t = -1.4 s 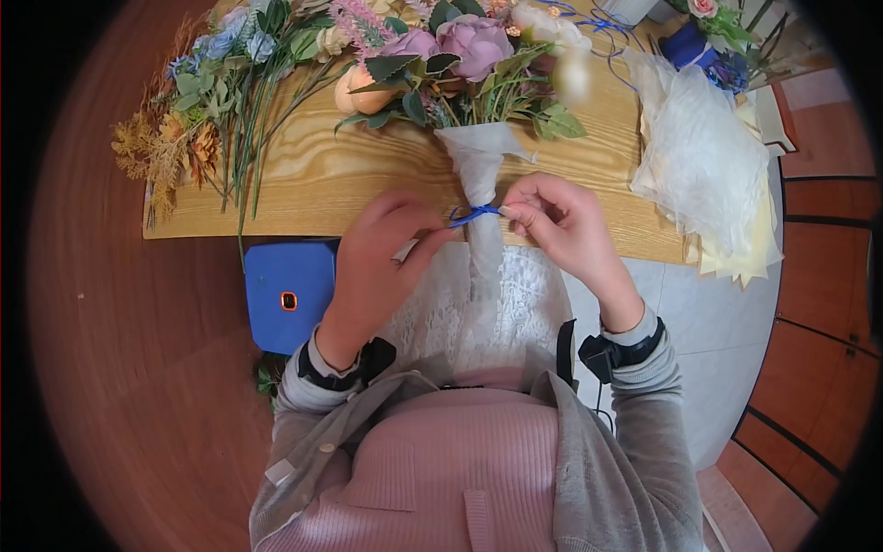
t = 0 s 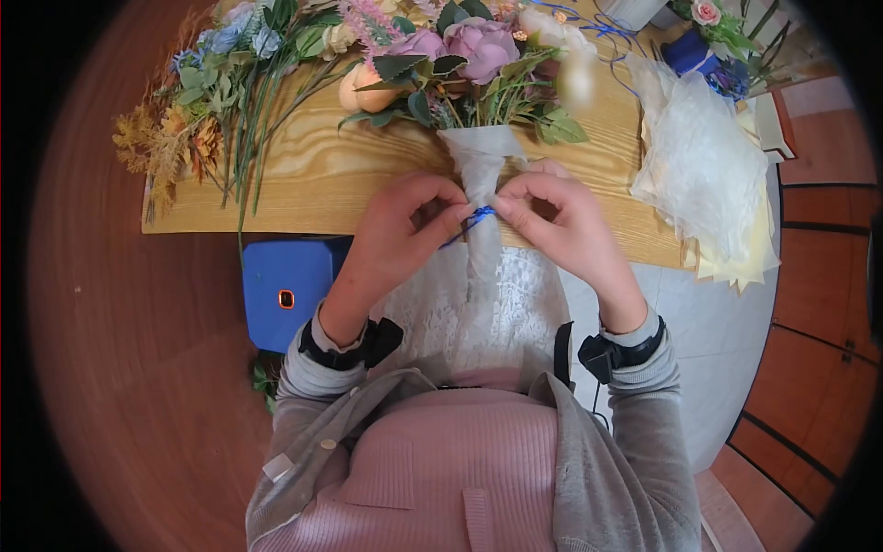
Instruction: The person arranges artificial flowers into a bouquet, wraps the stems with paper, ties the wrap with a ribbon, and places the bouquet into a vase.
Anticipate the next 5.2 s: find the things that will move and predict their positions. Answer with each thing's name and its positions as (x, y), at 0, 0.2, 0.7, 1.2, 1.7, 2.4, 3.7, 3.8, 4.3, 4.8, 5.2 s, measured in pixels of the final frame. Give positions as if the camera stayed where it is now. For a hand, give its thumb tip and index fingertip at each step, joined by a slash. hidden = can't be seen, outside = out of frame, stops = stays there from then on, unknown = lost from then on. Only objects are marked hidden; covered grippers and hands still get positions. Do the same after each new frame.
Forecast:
paper-wrapped bouquet of purple and peach flowers: (469, 88) (469, 88) (469, 88) (471, 90) (483, 65) outside hidden hidden hidden hidden outside
left hand: (463, 213)/(458, 207) (463, 214)/(456, 208) (455, 214)/(449, 209) (477, 185)/(481, 171) (466, 191)/(483, 125) (439, 154)/(441, 72) unknown
right hand: (506, 207)/(510, 197) (503, 208)/(510, 201) (510, 207)/(523, 206) (495, 204)/(508, 203) (507, 224)/(488, 149) (511, 67)/(546, 4) unknown

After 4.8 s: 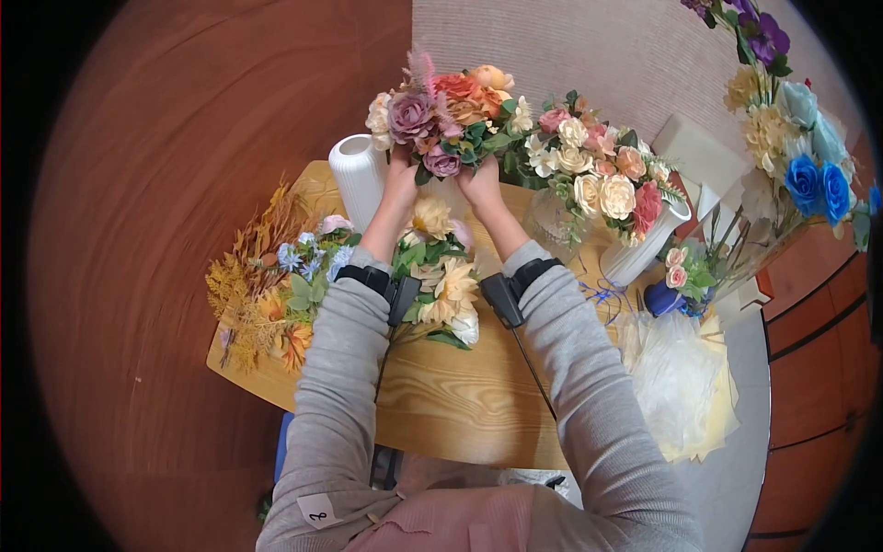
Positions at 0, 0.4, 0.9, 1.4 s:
right hand: (448, 157)/(459, 138) (443, 160)/(453, 140) (454, 151)/(481, 137) (460, 143)/(484, 131)

